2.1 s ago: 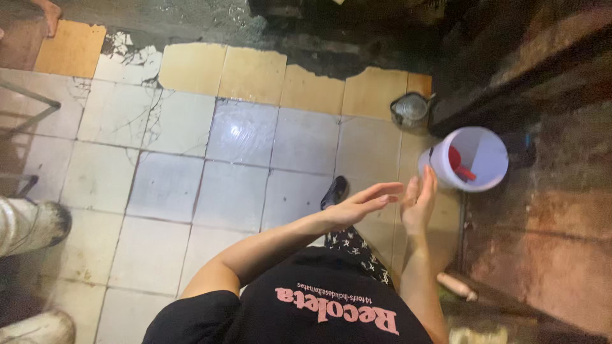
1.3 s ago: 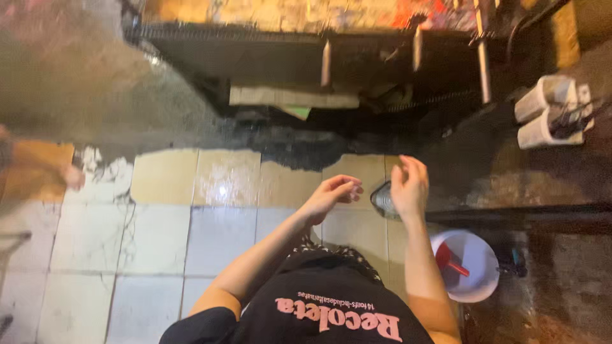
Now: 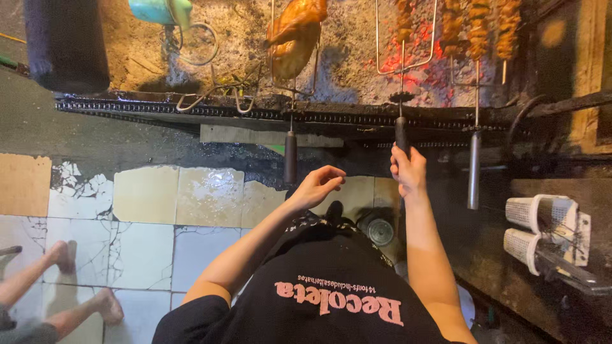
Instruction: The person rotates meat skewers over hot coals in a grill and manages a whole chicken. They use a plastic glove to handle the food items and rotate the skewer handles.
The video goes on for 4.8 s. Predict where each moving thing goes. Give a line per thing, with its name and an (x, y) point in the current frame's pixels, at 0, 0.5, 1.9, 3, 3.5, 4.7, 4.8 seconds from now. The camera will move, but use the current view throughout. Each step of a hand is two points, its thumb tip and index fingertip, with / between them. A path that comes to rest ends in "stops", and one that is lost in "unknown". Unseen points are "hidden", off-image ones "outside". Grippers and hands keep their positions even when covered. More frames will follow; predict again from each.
left hand: (340, 179)/(344, 175) (337, 186)/(341, 184) (341, 197)/(344, 194) (381, 172)/(381, 161) (403, 155)/(400, 161) (390, 142)/(390, 149) (388, 143)/(388, 151)
right hand: (394, 148)/(394, 148) (384, 146)/(386, 151) (467, 171)/(478, 178) (453, 166)/(463, 174) stops

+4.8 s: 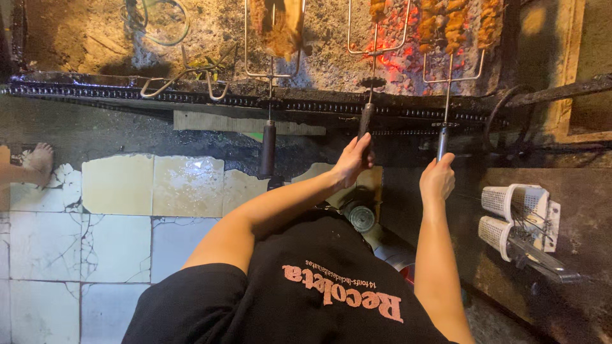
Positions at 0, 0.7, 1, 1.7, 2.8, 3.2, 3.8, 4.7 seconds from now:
silver-handled three-prong spit with meat: (451, 73) (450, 75) (450, 76) (451, 82) (441, 82) (444, 85) (451, 92) (324, 162)
black-handled three-prong spit with meat: (374, 57) (367, 65) stops
left hand: (369, 135)/(369, 143) (361, 139)/(361, 147) (357, 140)/(361, 149) (344, 159)/(346, 164) (334, 181)/(335, 182) (334, 185)/(336, 186) (330, 190)/(332, 194) (309, 308)/(309, 309)
right hand: (435, 157)/(442, 161) (436, 157)/(443, 159) (436, 156)/(444, 158) (429, 156)/(432, 160) (423, 155)/(441, 150) (429, 154)/(439, 157) (444, 147)/(454, 147) outside

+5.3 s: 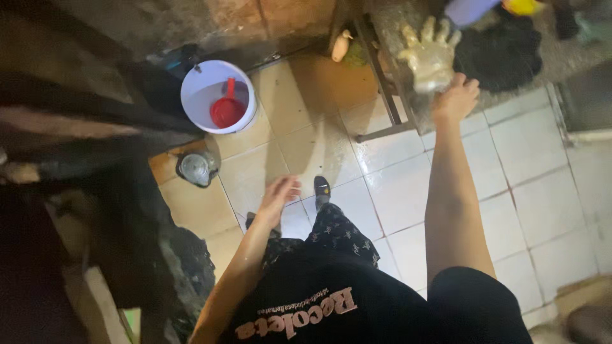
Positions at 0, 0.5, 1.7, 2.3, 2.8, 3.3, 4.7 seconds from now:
clear plastic glove: (429, 55) (275, 110) outside outside outside outside outside
left hand: (286, 178)/(293, 179) (268, 157)/(268, 144) outside outside outside outside outside
right hand: (439, 96)/(457, 82) (288, 121)/(290, 113) outside outside outside outside outside

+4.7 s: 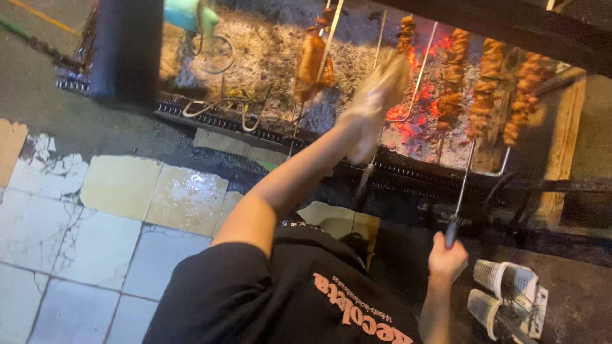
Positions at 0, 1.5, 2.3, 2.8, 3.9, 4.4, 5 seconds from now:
silver-handled three-prong spit with meat: (480, 119) (435, 128) (436, 148) (433, 155) (445, 158) (460, 157) (478, 153)
clear plastic glove: (380, 100) (375, 109) (384, 117) (383, 130) (402, 109) (396, 90) (377, 103)
left hand: (404, 73)/(398, 63) (398, 66)/(415, 75) (399, 80)/(417, 96) (392, 82)/(419, 91) (420, 62)/(412, 65) (432, 48)/(406, 56) (405, 57)/(403, 64)
right hand: (438, 232)/(443, 244) (409, 247)/(411, 254) (409, 250)/(411, 257) (407, 254)/(407, 260) (419, 261)/(421, 270) (423, 264)/(428, 268) (443, 237)/(445, 250)

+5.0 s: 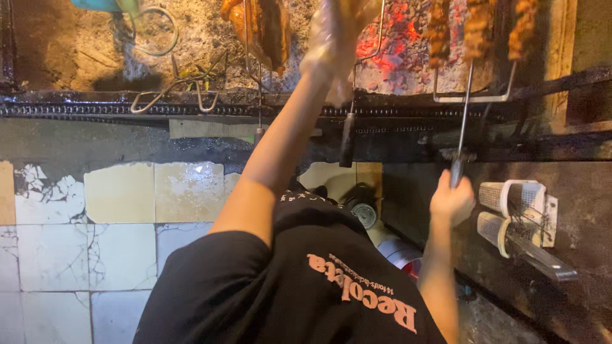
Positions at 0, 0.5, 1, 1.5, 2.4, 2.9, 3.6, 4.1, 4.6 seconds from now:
silver-handled three-prong spit with meat: (471, 69) (462, 57) (454, 44) (463, 57) (456, 17) (454, 41) hidden hidden (400, 33)
metal wire tongs: (184, 84) (184, 84) (184, 84) (184, 84) (184, 84) (184, 84) (184, 84) (176, 83) (194, 123)
clear plastic glove: (335, 43) (325, 75) (334, 85) (295, 81) (290, 105) (247, 120) (76, 177) (80, 155) (69, 144)
left hand: outside (308, 32)/(340, 11) (313, 32)/(350, 22) (263, 40)/(294, 14) (252, 66)/(298, 45) (180, 85)/(245, 52) (3, 175)/(25, 139) (4, 145)/(43, 108) outside/(38, 84)
right hand: (445, 172)/(449, 185) (446, 132)/(452, 141) (439, 138)/(443, 148) (445, 155)/(455, 161) (432, 134)/(448, 137) (446, 139)/(470, 138) (196, 68)/(228, 52) (215, 86)/(241, 69) (305, 161)/(300, 121)

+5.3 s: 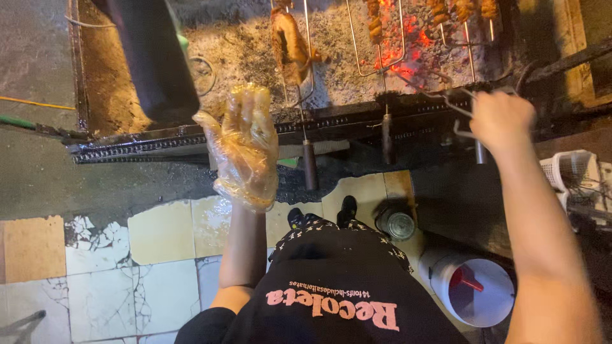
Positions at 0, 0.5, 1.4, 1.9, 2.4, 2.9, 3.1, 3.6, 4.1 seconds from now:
silver-handled three-prong spit with meat: (469, 43) (469, 43) (469, 43) (469, 43) (469, 43) (469, 43) (459, 41) (472, 35) (470, 22)
metal wire tongs: (447, 94) (465, 68) (443, 95) (366, 150) (236, 110) (237, 103) stops
clear plastic glove: (243, 145) (225, 164) (233, 165) (156, 176) (163, 197) (231, 154) (310, 127) (349, 103) (351, 103)
left hand: (197, 120)/(233, 99) (179, 141)/(210, 118) (194, 132)/(211, 111) (97, 167)/(124, 132) (107, 179)/(135, 145) (183, 122)/(223, 102) (278, 87)/(318, 75) (332, 51)/(367, 49) (325, 55)/(368, 52)
right hand: (480, 118)/(482, 115) (453, 92)/(459, 88) (467, 116)/(470, 119) (425, 191)/(432, 163) (257, 119)/(261, 120) (449, 121)/(472, 112) (450, 133)/(457, 130) (467, 142)/(479, 147) (463, 146)/(474, 152)

